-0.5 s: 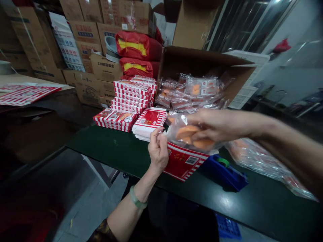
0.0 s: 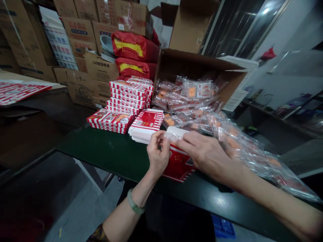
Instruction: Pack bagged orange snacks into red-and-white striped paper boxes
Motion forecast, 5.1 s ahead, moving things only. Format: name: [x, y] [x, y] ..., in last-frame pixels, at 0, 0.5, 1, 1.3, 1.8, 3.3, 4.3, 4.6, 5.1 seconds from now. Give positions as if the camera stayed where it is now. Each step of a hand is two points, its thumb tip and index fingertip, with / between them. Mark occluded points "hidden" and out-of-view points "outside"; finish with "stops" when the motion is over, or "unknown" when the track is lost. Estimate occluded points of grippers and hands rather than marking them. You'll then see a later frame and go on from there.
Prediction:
red-and-white striped paper box: [178, 163] [178, 160] [183, 157] [183, 156] [179, 155] [181, 161] [182, 164] [182, 162] [188, 158]
left hand: [167, 137]/[166, 134] [166, 142]/[165, 136] [171, 137]/[171, 144] [171, 138]/[171, 144] [169, 136]/[171, 142] [176, 138]/[174, 142] [173, 152]/[179, 147] [183, 154]/[184, 147] [183, 152]/[188, 146]
right hand: [188, 145]/[182, 149] [181, 159]/[170, 154] [204, 147]/[200, 149] [204, 148]/[198, 146] [197, 155]/[193, 151] [201, 153]/[196, 148] [203, 162]/[198, 154] [204, 159]/[202, 150] [241, 180]/[240, 177]

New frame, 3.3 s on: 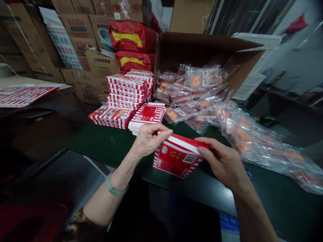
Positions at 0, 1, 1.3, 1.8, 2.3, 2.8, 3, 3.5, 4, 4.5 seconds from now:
red-and-white striped paper box: [177, 157] [176, 161] [178, 158] [185, 154] [185, 155] [184, 155] [186, 155] [193, 152] [191, 154] [189, 156]
left hand: [171, 133]/[170, 136] [167, 147]/[173, 142] [179, 149]/[179, 142] [180, 147]/[184, 141] [179, 146]/[182, 140] [178, 146]/[179, 141] [177, 145]/[179, 141] [189, 152]/[190, 151] [192, 159]/[196, 157] [188, 162]/[190, 162]
right hand: [199, 148]/[195, 142] [201, 158]/[195, 150] [204, 155]/[201, 145] [249, 176]/[249, 173] [245, 173]/[251, 172] [261, 180]/[270, 184] [248, 178]/[248, 181] [224, 163]/[219, 172] [197, 145]/[201, 164] [197, 156]/[187, 172]

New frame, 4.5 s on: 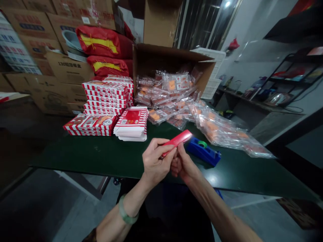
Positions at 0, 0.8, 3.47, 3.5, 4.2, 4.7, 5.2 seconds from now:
red-and-white striped paper box: [173, 145] hidden hidden hidden [94, 119] stops
red-and-white striped paper box: [132, 117] [132, 117] [132, 117] [132, 117] [137, 118] [164, 142] [171, 135]
left hand: [172, 149]/[174, 147] [128, 144]/[140, 152] unknown

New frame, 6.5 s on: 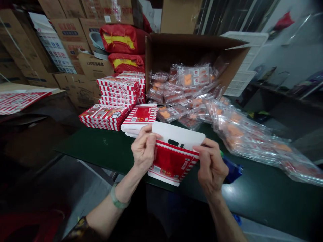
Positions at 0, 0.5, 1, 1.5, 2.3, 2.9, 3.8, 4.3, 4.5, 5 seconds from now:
red-and-white striped paper box: [174, 156] [170, 161] [172, 161] [171, 162] [171, 162] [180, 155] [181, 154] [179, 153] [176, 151] [175, 152]
left hand: [155, 136]/[161, 138] [155, 139]/[158, 139] [163, 138]/[164, 136] [164, 150]/[165, 141] [170, 150]/[174, 147] [176, 149]/[178, 146] [174, 143]/[176, 140] [176, 148]/[177, 146] [178, 152]/[181, 149] [165, 164]/[163, 165]
right hand: [199, 152]/[194, 149] [200, 149]/[193, 144] [193, 148]/[190, 146] [193, 157]/[187, 146] [193, 162]/[184, 148] [240, 166]/[242, 167] [230, 179]/[239, 185] [194, 149]/[194, 162] [184, 143]/[186, 161] [178, 158]/[175, 167]

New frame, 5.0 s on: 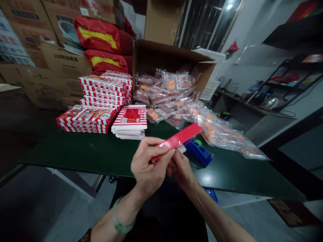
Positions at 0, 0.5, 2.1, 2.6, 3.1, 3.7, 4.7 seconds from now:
red-and-white striped paper box: [174, 143] [155, 139] [159, 143] [161, 144] [155, 159] [162, 147] [161, 144]
clear bag of orange snacks: hidden hidden hidden hidden [178, 116] [174, 106] hidden
left hand: [170, 151]/[170, 151] [116, 152]/[109, 148] [148, 120]/[145, 135] [148, 121]/[144, 135] [143, 119]/[145, 130] [149, 124]/[149, 125] [149, 126]/[147, 124]
right hand: [175, 148]/[171, 158] [166, 140]/[168, 139] unknown

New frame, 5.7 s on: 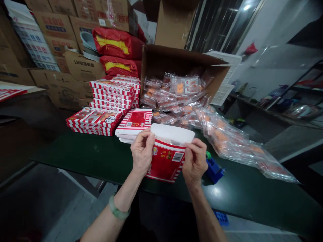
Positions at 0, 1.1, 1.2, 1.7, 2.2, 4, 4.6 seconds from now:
red-and-white striped paper box: [168, 156] [170, 159] [168, 160] [173, 157] [174, 158] [116, 134] [96, 114]
left hand: [152, 135]/[152, 135] [165, 136]/[165, 140] [162, 138]/[166, 141] [167, 147]/[164, 141] [168, 146]/[164, 142] [119, 157]/[120, 155] [113, 128]/[114, 120]
right hand: [190, 149]/[186, 145] [190, 144]/[187, 146] [193, 149]/[187, 149] [218, 158]/[218, 157] [232, 165]/[235, 171] [157, 147]/[155, 145] [136, 143]/[134, 136]

